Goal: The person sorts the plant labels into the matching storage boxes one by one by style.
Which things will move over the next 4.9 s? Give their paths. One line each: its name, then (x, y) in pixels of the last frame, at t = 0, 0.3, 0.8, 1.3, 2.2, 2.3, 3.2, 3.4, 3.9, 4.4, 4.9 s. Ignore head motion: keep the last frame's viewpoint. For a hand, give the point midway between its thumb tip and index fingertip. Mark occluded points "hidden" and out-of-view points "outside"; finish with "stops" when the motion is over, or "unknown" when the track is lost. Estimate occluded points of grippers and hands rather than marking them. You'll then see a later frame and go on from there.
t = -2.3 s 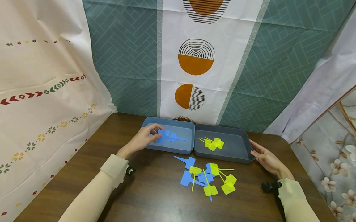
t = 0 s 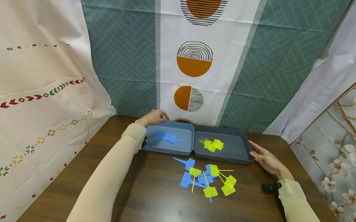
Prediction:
left hand: (165, 121) (168, 123) (171, 129) (175, 135) (184, 156) (186, 159) (188, 180) (187, 181) (186, 182) (185, 184) (184, 176)

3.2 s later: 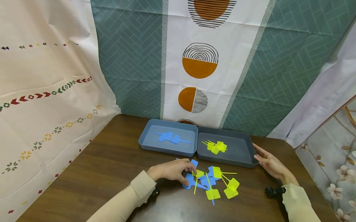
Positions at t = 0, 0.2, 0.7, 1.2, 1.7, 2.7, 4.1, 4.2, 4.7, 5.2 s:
blue plant label: (190, 181) (190, 181) (190, 181) (189, 182) (186, 180) (176, 161) (168, 134) (168, 132) (167, 126) (167, 130)
left hand: (191, 181) (190, 182) (189, 183) (188, 185) (187, 177) (179, 158) (168, 129) (168, 127) (168, 121) (168, 122)

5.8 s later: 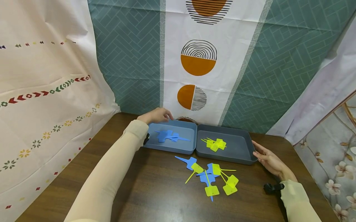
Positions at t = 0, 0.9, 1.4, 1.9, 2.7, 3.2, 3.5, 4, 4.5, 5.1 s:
yellow plant label: (197, 168) (197, 168) (197, 168) (197, 168) (197, 169) (194, 167) (192, 166) (193, 165) (195, 161) (198, 157)
left hand: (168, 120) (182, 130) (193, 144) (196, 156) (198, 173) (197, 170) (197, 166) (197, 165) (197, 158) (200, 153)

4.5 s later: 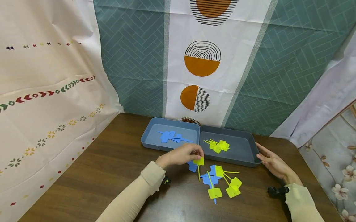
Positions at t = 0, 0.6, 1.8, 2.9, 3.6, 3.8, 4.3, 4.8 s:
yellow plant label: (199, 162) (201, 158) (219, 127) (216, 148) stops
left hand: (200, 159) (203, 154) (221, 123) (224, 125) (220, 136) (215, 140) (206, 145) (203, 151)

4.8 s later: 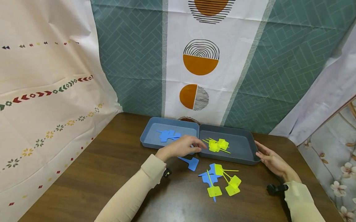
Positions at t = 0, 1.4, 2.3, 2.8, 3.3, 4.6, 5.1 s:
blue plant label: (192, 163) (192, 164) (193, 163) (193, 156) (186, 145) (175, 127) (174, 127)
left hand: (203, 150) (195, 167) (196, 163) (195, 154) (188, 142) (178, 121) (177, 121)

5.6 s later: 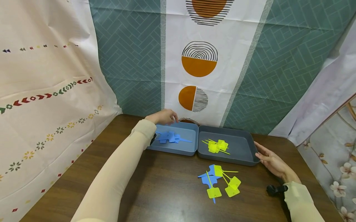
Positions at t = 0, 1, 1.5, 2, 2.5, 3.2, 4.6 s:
yellow plant label: (214, 192) (214, 192) (214, 192) (214, 192) (214, 192) (215, 192) (213, 178)
left hand: (174, 122) (191, 134) (203, 153) (212, 169) (216, 188) (216, 196) (213, 176)

